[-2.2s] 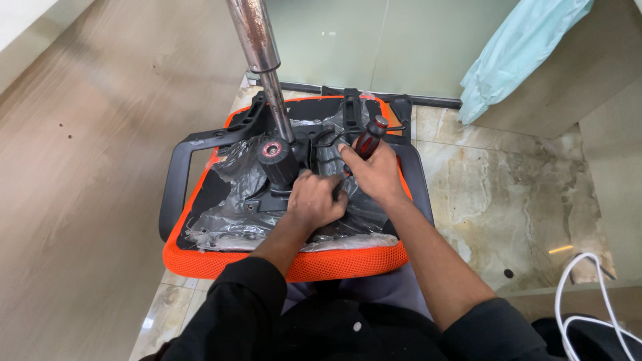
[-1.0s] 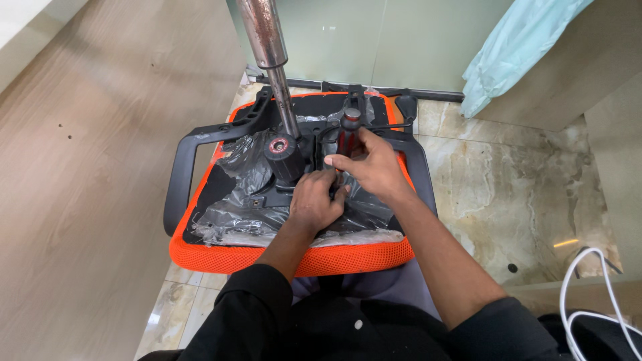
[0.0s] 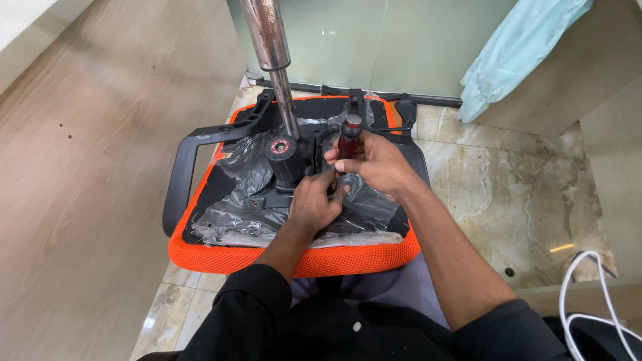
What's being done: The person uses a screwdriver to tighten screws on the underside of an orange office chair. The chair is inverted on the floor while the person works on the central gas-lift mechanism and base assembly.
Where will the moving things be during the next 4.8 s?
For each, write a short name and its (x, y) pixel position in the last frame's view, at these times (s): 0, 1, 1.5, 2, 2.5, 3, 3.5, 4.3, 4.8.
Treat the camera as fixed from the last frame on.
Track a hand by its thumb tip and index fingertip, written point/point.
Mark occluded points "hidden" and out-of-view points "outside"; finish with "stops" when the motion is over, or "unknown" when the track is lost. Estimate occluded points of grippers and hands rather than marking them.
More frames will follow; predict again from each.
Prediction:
red and black screwdriver: (347, 144) (367, 141) (367, 142) (366, 145) (375, 147) (375, 147) (377, 149) (333, 186) (332, 194)
left hand: (347, 188)/(334, 187) (345, 192)/(336, 188) (344, 194)/(337, 191) (344, 194)/(336, 187) (347, 193)/(336, 189) (347, 194)/(335, 189) (348, 190)/(342, 188) (295, 221)/(299, 212) (199, 199)/(174, 200)
right hand: (337, 166)/(335, 146) (344, 156)/(361, 147) (346, 160)/(361, 155) (343, 159)/(356, 157) (348, 156)/(364, 153) (349, 155)/(364, 150) (352, 153)/(371, 158) (336, 199)/(341, 185) (337, 203)/(333, 187)

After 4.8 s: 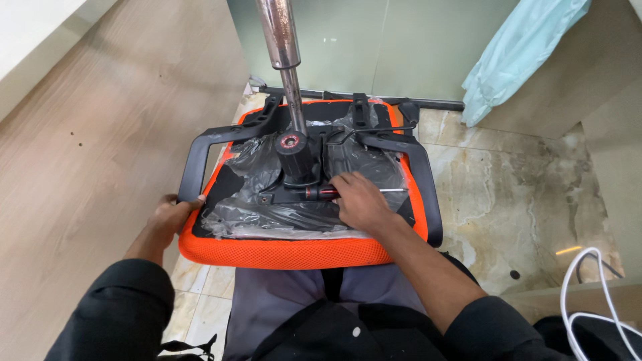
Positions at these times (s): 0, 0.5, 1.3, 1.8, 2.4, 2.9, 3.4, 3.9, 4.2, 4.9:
red and black screwdriver: (333, 193) (366, 178) (389, 182) (361, 203) (365, 203) (383, 180) (365, 155) (392, 142) (393, 150) (399, 143)
orange and black office chair: (306, 170) (324, 174) (339, 181) (341, 176) (344, 176) (346, 169) (351, 161) stops
left hand: (204, 198)/(179, 201) (235, 225)/(211, 242) (245, 241)/(217, 261) (248, 240)/(212, 252) (328, 206)/(328, 188) (338, 195)/(341, 185) (344, 185)/(344, 180) (349, 192)/(352, 184) (352, 190)/(353, 181) (363, 181)/(363, 178)
right hand: (339, 201)/(334, 186) (376, 186)/(371, 171) (400, 190)/(389, 174) (372, 211)/(361, 197) (376, 209)/(366, 196) (394, 186)/(383, 171) (349, 172)/(354, 158) (372, 155)/(382, 138) (373, 157)/(384, 144) (383, 153)/(393, 125)

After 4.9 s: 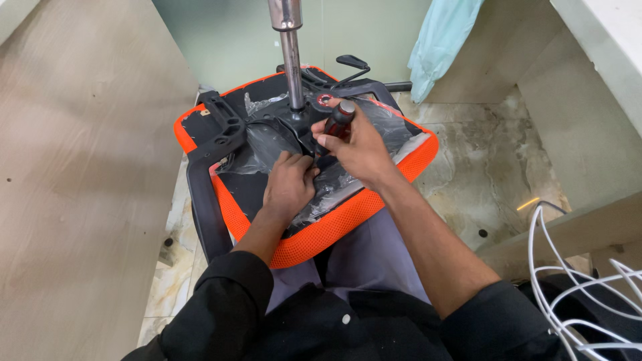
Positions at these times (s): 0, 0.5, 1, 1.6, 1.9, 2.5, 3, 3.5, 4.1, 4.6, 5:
right hand: (320, 138)/(327, 109) (310, 134)/(312, 103) (309, 138)/(317, 108) (315, 140)/(324, 99) (316, 129)/(345, 111) (311, 136)/(331, 109) (327, 137)/(350, 113) (326, 134)/(349, 111) (326, 133)/(352, 108) stops

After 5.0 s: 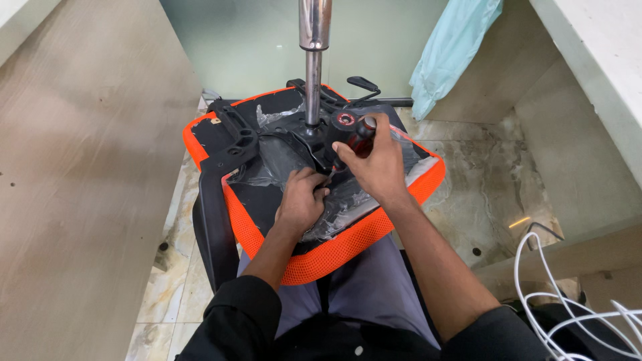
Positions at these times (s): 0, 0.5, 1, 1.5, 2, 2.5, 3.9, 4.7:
left hand: (324, 189)/(328, 180) (331, 188)/(326, 183) (333, 181)/(328, 177) (328, 183)/(325, 176) (330, 183)/(328, 176) (330, 179)/(330, 173) stops
right hand: (339, 147)/(366, 125) (337, 151)/(361, 124) (344, 151)/(352, 120) (335, 152)/(343, 120) (340, 155)/(347, 125) (347, 149)/(354, 111) (341, 147)/(348, 112) (336, 141)/(354, 119)

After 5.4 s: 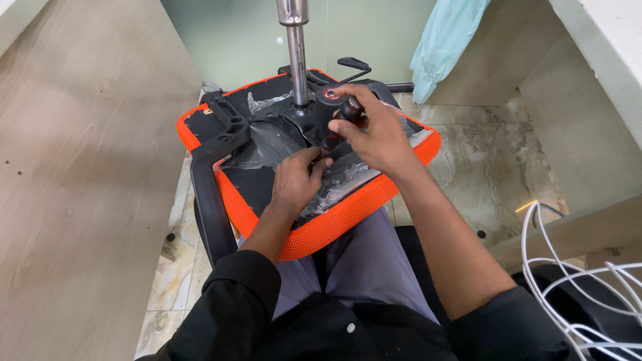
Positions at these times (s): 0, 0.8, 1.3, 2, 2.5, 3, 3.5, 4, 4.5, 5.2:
red and black screwdriver: (345, 118) (342, 118) (343, 118) (338, 121) (328, 120) (287, 138) (292, 151) (222, 193) (200, 205) (204, 203)
orange and black office chair: (302, 143) (303, 145) (302, 145) (302, 144) (300, 147) (274, 166) (272, 172) (210, 206) (193, 218) (190, 219)
left hand: (327, 159)/(321, 154) (325, 159)/(321, 156) (325, 160)/(321, 155) (323, 162)/(320, 158) (313, 164)/(311, 161) (284, 182)/(281, 178) (284, 189)/(282, 184) (228, 225)/(226, 221) (215, 235)/(211, 231) (216, 234)/(216, 230)
right hand: (332, 126)/(337, 93) (321, 119)/(339, 106) (322, 126)/(341, 105) (325, 125)/(329, 98) (309, 126)/(322, 114) (269, 141)/(281, 133) (275, 147)/(288, 129) (203, 194)/(210, 178) (180, 208)/(188, 195) (187, 209)/(193, 191)

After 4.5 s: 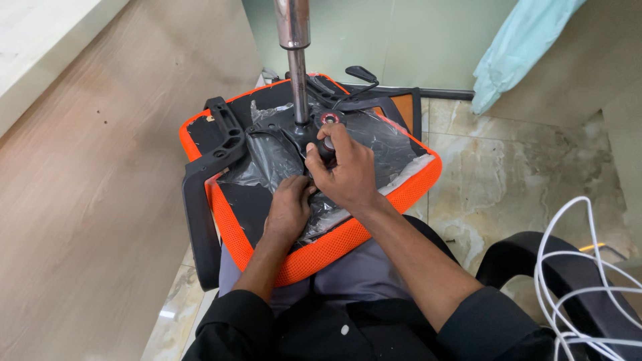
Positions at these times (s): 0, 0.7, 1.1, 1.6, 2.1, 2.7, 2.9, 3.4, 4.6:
red and black screwdriver: (326, 150) (329, 151) (334, 150) (334, 154) (332, 153) (327, 160) (327, 154) (324, 163) (325, 172)
right hand: (310, 145)/(322, 137) (314, 149)/(326, 136) (316, 153)/(329, 138) (324, 166)/(327, 139) (320, 163)/(328, 136) (315, 172)/(320, 142) (315, 166)/(323, 135) (313, 172)/(316, 144) (323, 183)/(325, 161)

